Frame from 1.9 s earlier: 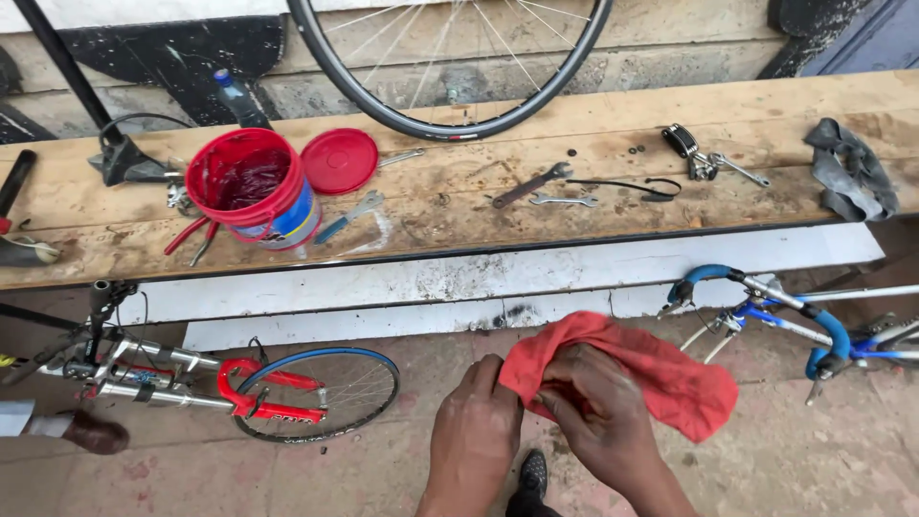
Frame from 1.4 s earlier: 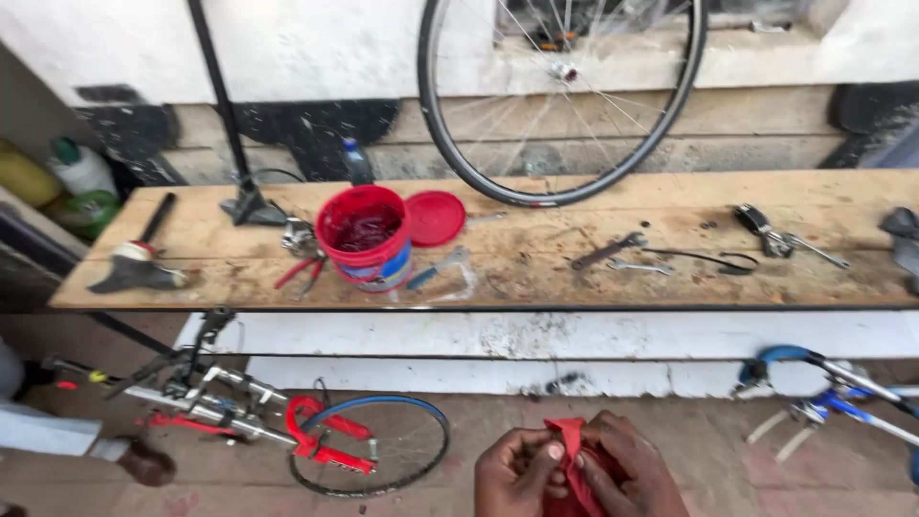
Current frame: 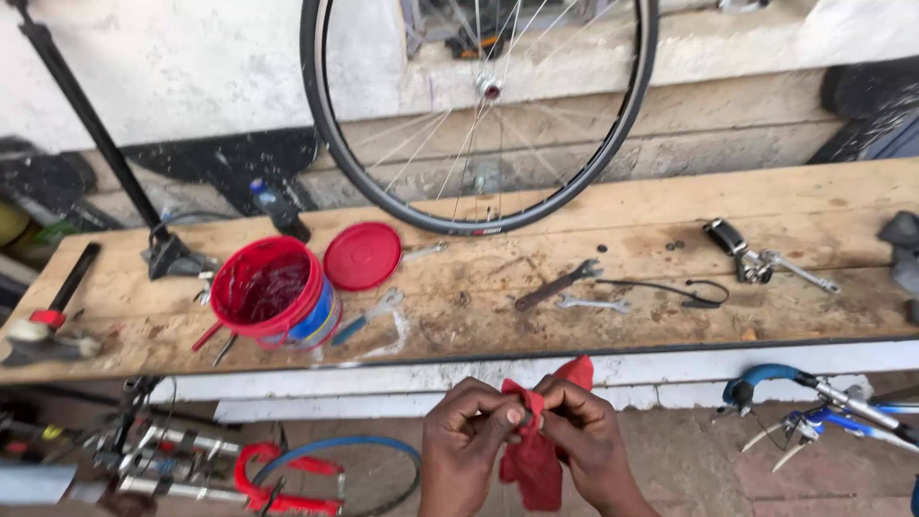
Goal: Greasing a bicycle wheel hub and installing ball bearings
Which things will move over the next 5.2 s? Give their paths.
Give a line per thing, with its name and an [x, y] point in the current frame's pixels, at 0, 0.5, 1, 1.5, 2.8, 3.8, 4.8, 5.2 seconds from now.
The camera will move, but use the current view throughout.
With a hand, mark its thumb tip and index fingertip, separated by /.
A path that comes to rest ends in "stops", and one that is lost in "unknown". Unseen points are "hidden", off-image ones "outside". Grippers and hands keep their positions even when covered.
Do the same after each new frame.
red cloth rag: [538, 438] [553, 409] [556, 432] [564, 431] [646, 424] [577, 454] [590, 461] [593, 468]
dark metal hub axle: hidden hidden [559, 390] hidden [546, 379] [569, 446] [593, 460] [596, 466]
left hand: [518, 408]/[522, 416] [541, 368]/[543, 370] [549, 386]/[560, 377] [548, 395]/[561, 377] [492, 372]/[505, 353] [525, 397]/[552, 393] [547, 410]/[566, 404] [548, 409]/[572, 412]
right hand: [534, 416]/[538, 422] [558, 373]/[555, 380] [570, 394]/[569, 386] [567, 401]/[570, 403] [726, 388]/[729, 364] [570, 421]/[578, 428] [588, 422]/[586, 420] [583, 424]/[579, 434]

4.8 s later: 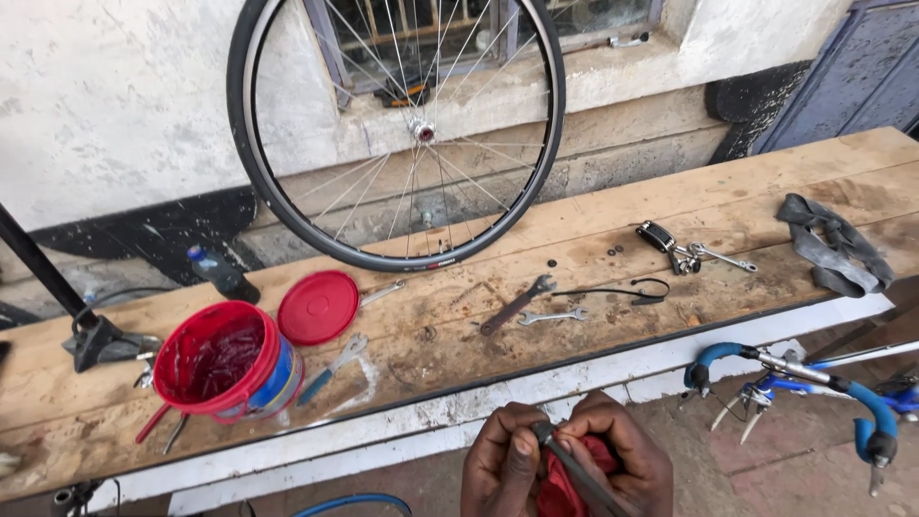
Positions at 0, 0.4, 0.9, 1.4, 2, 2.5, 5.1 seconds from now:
red cloth rag: [574, 474] [578, 480] [597, 494] [596, 495] outside [590, 507] hidden
dark metal hub axle: [577, 471] [581, 477] [603, 496] [629, 472] outside outside hidden
left hand: [526, 432]/[543, 422] [526, 431]/[549, 428] [545, 450]/[555, 464] [557, 461]/[566, 434] [557, 482]/[565, 494] [540, 497]/[557, 490] unknown
right hand: [565, 436]/[563, 433] [561, 438]/[559, 449] [568, 455]/[573, 466] [581, 444]/[585, 455] [579, 478]/[582, 480] [576, 480]/[571, 489] unknown

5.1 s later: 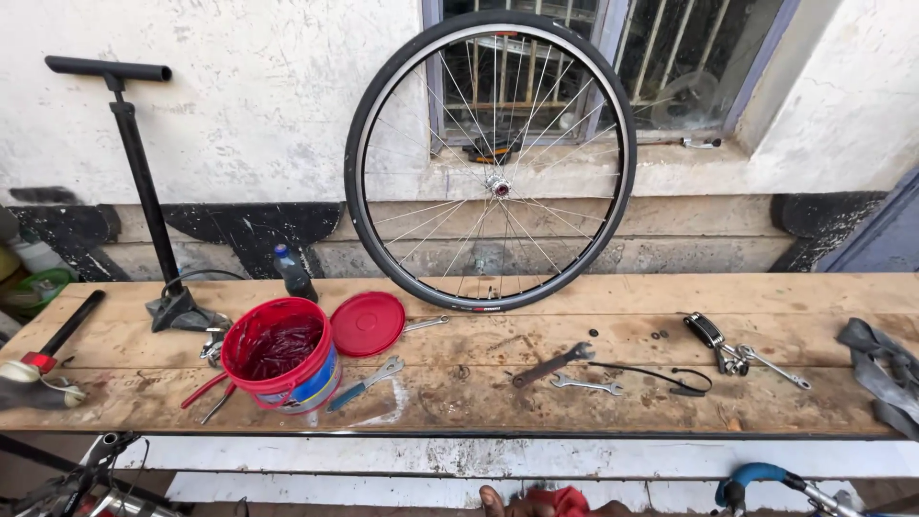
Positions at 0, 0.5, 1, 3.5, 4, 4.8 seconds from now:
red cloth rag: hidden hidden [697, 502] [753, 406] [737, 400] [713, 390]
dark metal hub axle: hidden hidden [509, 471] hidden [538, 359] [538, 359]
small dark cone nut: [593, 332] [593, 332] [593, 332] [593, 332] [566, 336] [511, 345]

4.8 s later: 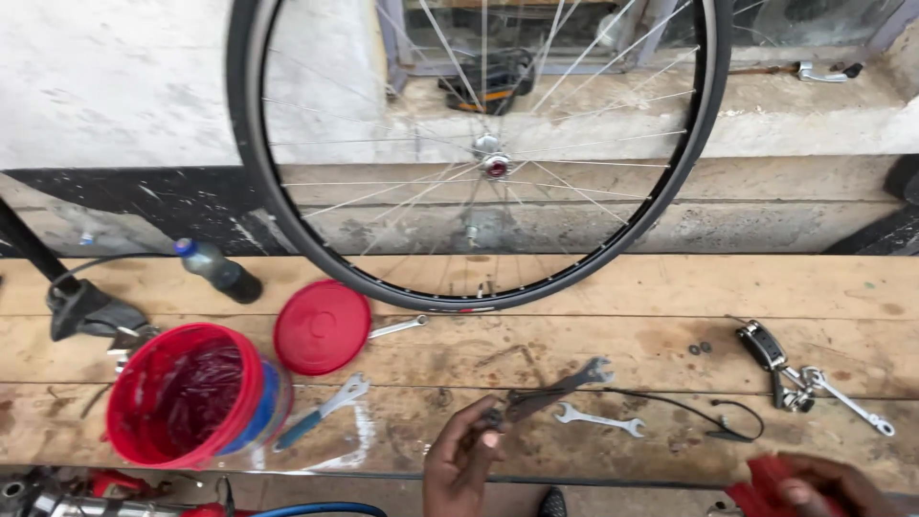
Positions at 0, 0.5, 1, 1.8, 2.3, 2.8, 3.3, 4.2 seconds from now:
red cloth rag: [768, 488] outside outside outside outside outside outside outside
small dark cone nut: [492, 419] outside outside outside outside outside outside outside
left hand: [492, 436]/[488, 401] outside/[472, 516] outside outside outside outside outside outside
right hand: [788, 483]/[782, 462] outside outside outside outside outside outside outside

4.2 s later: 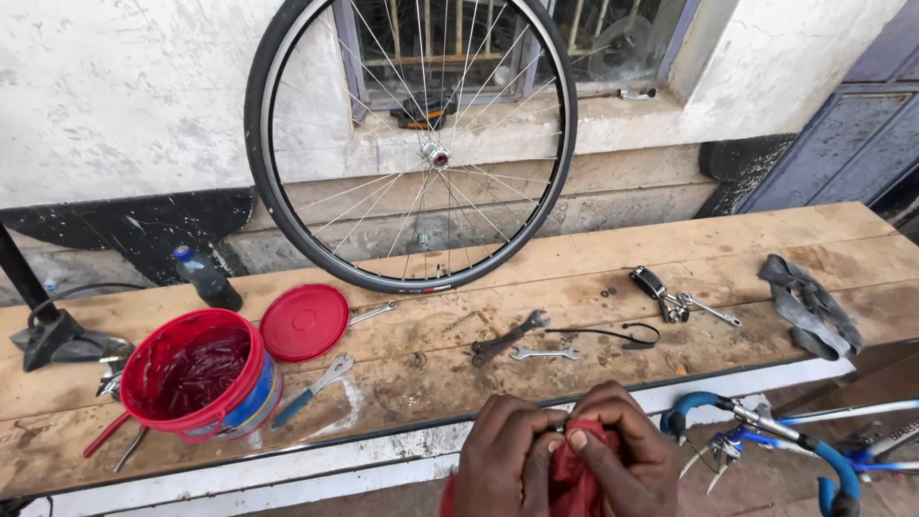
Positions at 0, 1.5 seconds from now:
red cloth rag: [572, 471] [583, 414]
small dark cone nut: [559, 427] [544, 468]
left hand: [553, 426]/[564, 411] [539, 467]/[545, 457]
right hand: [574, 430]/[575, 426] [605, 378]/[619, 359]

